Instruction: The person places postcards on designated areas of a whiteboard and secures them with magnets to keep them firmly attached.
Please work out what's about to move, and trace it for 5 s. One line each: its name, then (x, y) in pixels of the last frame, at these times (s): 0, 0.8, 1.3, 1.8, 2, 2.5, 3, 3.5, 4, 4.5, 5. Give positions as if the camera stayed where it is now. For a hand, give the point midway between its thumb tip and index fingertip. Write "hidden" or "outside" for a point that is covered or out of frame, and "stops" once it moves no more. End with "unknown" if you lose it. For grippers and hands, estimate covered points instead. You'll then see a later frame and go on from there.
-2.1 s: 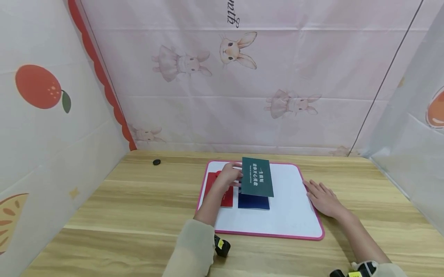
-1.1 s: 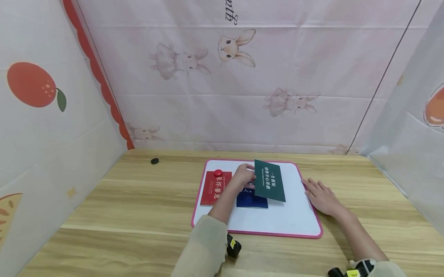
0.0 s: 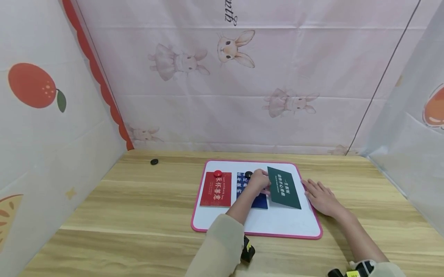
left hand: (265, 179) (268, 182) (267, 183) (267, 185) (267, 187) (266, 184) (265, 183) (271, 185) (272, 188) stops

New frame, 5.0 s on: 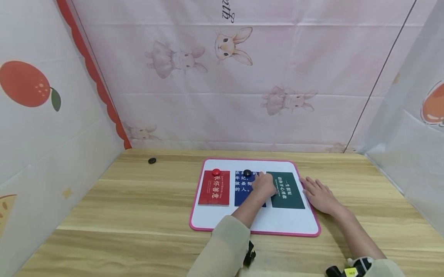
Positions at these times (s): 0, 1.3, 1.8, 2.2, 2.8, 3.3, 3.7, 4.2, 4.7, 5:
round black magnet: (152, 161) (152, 161) (152, 161) (152, 161) (152, 161) (152, 163) (154, 163) (156, 162) (161, 158) (167, 156)
left hand: (271, 187) (215, 156) (174, 158) (154, 157) (150, 163) (150, 165) (152, 164) (154, 162) (159, 157) (164, 156)

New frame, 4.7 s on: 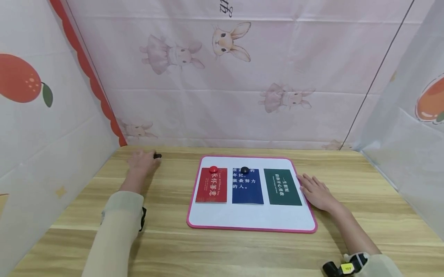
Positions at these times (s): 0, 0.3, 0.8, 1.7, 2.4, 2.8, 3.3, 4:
round black magnet: (157, 155) (164, 154) (173, 154) (189, 156) (206, 156) (215, 155) (222, 155) (234, 154)
left hand: (155, 155) (160, 154) (171, 154) (187, 155) (203, 156) (212, 154) (219, 154) (231, 153)

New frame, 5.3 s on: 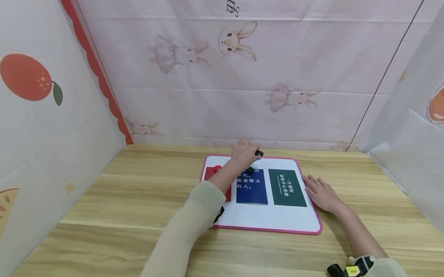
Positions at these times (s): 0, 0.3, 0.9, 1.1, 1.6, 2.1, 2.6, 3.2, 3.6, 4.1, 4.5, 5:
round black magnet: (259, 153) (263, 154) (273, 158) (274, 158) (276, 158) (281, 160) (282, 163) (284, 170) stops
left hand: (257, 153) (261, 154) (270, 157) (271, 157) (274, 157) (279, 159) (280, 162) (281, 168) stops

